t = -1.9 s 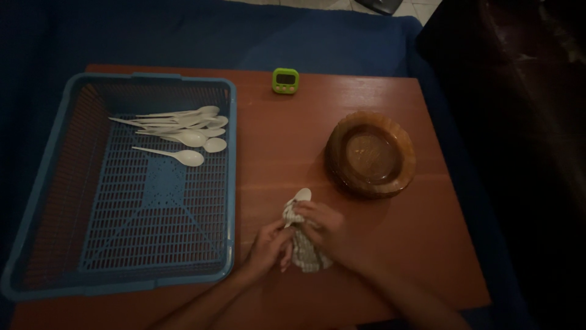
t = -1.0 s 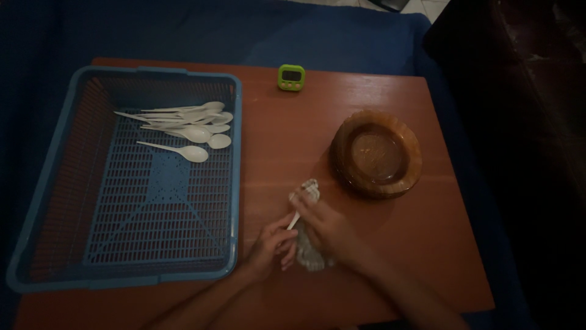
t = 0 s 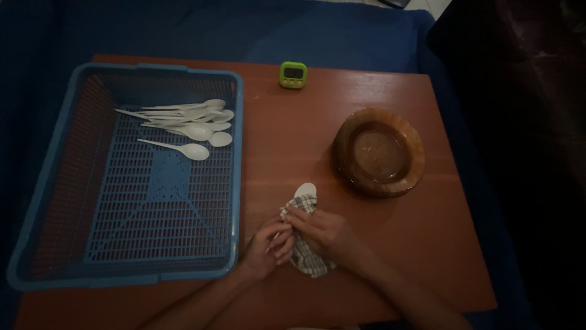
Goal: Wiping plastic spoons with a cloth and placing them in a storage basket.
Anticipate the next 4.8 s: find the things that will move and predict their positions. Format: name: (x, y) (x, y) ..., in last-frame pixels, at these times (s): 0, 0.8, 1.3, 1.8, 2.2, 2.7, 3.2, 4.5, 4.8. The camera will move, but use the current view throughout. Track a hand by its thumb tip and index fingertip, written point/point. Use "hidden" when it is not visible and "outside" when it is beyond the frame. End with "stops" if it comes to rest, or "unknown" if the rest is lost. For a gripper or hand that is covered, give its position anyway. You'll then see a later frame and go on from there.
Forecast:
white plastic spoon: (288, 218) (293, 218) (297, 224) (298, 191) (287, 203) (299, 203) (299, 196) (313, 219) (311, 222)
checkered cloth: (306, 240) (311, 231) (320, 234) (321, 238) (317, 257) (318, 219) (308, 237) (327, 226) (324, 232)
left hand: (285, 226)/(287, 225) (289, 229)/(305, 205) (290, 235)/(310, 210) (301, 231)/(303, 202) (293, 221)/(300, 208) (294, 224)/(297, 217) (291, 225)/(297, 220) (305, 234)/(307, 229) (306, 233)/(313, 235)
right hand: (303, 230)/(290, 215) (310, 213)/(299, 199) (318, 204)/(316, 179) (315, 207)/(318, 203) (298, 238)/(299, 229) (331, 199)/(325, 190) (303, 233)/(307, 206) (325, 206)/(323, 200) (318, 214)/(318, 207)

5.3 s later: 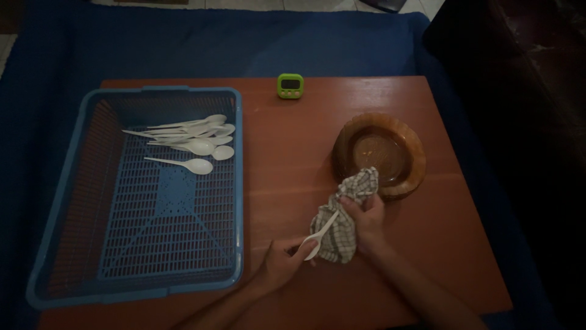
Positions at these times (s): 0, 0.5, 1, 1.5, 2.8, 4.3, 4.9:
white plastic spoon: (325, 229) (320, 227) (319, 225) (316, 223) (322, 230) (317, 215) (310, 217)
checkered cloth: (341, 220) (337, 218) (330, 223) (326, 227) (337, 227) (326, 228) (318, 230)
left hand: (313, 245)/(320, 244) (310, 243)/(319, 241) (309, 242)/(316, 238) (309, 240)/(315, 240) (312, 248)/(319, 251) (304, 237)/(316, 234) (300, 235)/(311, 233)
right hand: (345, 202)/(351, 191) (343, 200)/(340, 199) (330, 209)/(330, 206) (325, 213)/(323, 212) (343, 210)/(337, 202) (324, 216)/(321, 216) (322, 223)/(314, 230)

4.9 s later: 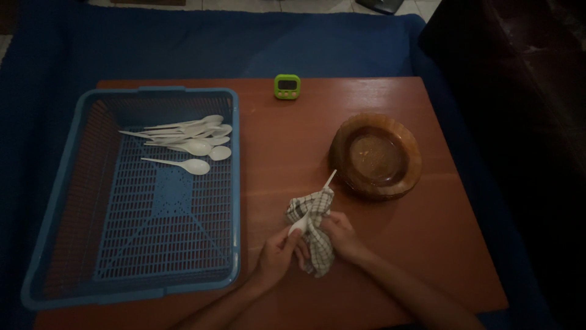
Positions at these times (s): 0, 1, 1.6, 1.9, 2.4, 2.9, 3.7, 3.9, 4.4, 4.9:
white plastic spoon: (308, 215) (321, 221) (317, 222) (324, 221) (324, 221) (322, 220) (319, 224) (322, 221) (319, 224) (319, 225)
checkered cloth: (315, 229) (337, 221) (327, 222) (342, 214) (342, 218) (336, 221) (328, 225) (335, 222) (328, 225) (329, 226)
left hand: (297, 234)/(309, 232) (310, 244)/(319, 243) (307, 245)/(316, 244) (310, 244)/(320, 243) (310, 245)/(316, 254) (308, 244)/(317, 243) (311, 246)/(320, 248) (309, 244)/(318, 244) (312, 246)/(318, 255) (310, 246)/(320, 249)
right hand: (319, 222)/(311, 229) (346, 204)/(338, 203) (335, 210)/(328, 209) (353, 211)/(346, 209) (351, 213)/(346, 215) (345, 207)/(339, 207) (340, 218)/(335, 219) (352, 204)/(343, 207) (342, 213)/(339, 213) (341, 215)/(339, 215)

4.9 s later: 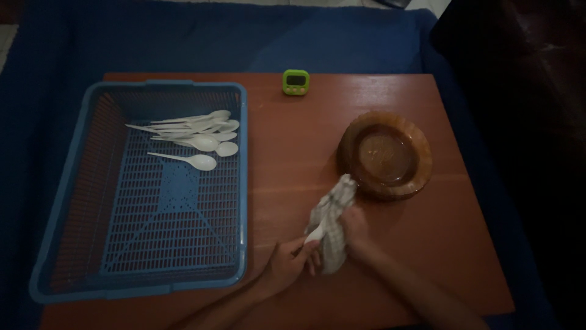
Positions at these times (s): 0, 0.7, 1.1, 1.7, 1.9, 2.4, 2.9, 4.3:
checkered cloth: (331, 224) (346, 209) (345, 208) (351, 210) (325, 223) (333, 222) (340, 215) (336, 223)
right hand: (345, 213)/(342, 213) (367, 194)/(360, 195) (367, 191)/(353, 192) (372, 195)/(361, 194) (330, 226)/(324, 219) (339, 213)/(330, 210) (356, 204)/(346, 198) (344, 214)/(338, 211)

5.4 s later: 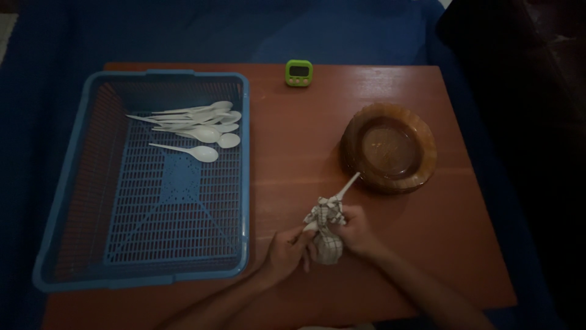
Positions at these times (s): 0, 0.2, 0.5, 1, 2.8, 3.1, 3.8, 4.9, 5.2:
white plastic spoon: (326, 209) (327, 211) (332, 220) (316, 234) hidden hidden hidden hidden hidden
checkered cloth: (326, 227) (334, 224) (322, 236) (324, 239) (317, 227) (318, 234) (319, 229) (334, 235) (332, 237)
left hand: (312, 233)/(321, 238) (312, 235)/(322, 235) (306, 223)/(306, 204) (313, 244)/(317, 224) unknown
right hand: (325, 224)/(320, 221) (338, 214)/(331, 210) (319, 231)/(313, 220) (319, 226)/(317, 218) (319, 199)/(314, 200) (315, 203)/(309, 209) (313, 207)/(308, 206) (326, 209)/(323, 199) (326, 212)/(322, 212)

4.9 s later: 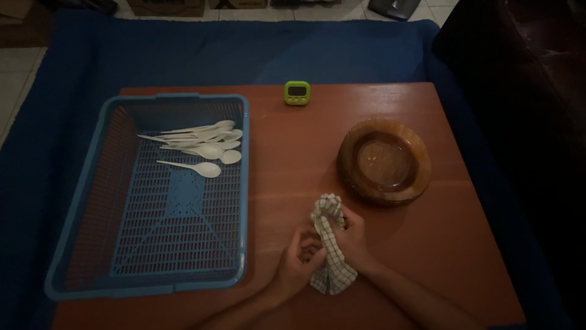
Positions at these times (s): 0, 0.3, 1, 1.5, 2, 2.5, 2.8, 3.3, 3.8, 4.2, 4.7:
checkered cloth: (331, 246) (330, 249) (330, 247) (333, 250) (335, 252) (336, 251) (335, 254) (335, 254) (337, 256) (342, 256) (334, 255)
left hand: (324, 254)/(319, 237) (323, 253)/(317, 241) (313, 241)/(308, 224) (318, 248)/(315, 229) (321, 248)/(318, 231) (322, 250)/(321, 235) (324, 254)/(321, 234) (324, 253)/(319, 237) (327, 256)/(323, 239) (329, 259)/(326, 238) (323, 250)/(319, 236)
right hand: (323, 221)/(321, 210) (324, 223)/(320, 223) (327, 221)/(322, 209) (327, 228)/(325, 221) (327, 231)/(325, 223) (327, 223)/(322, 210) (327, 232)/(321, 211) (326, 228)/(320, 219) (322, 234)/(317, 220) (336, 227)/(325, 210) (329, 228)/(327, 214)

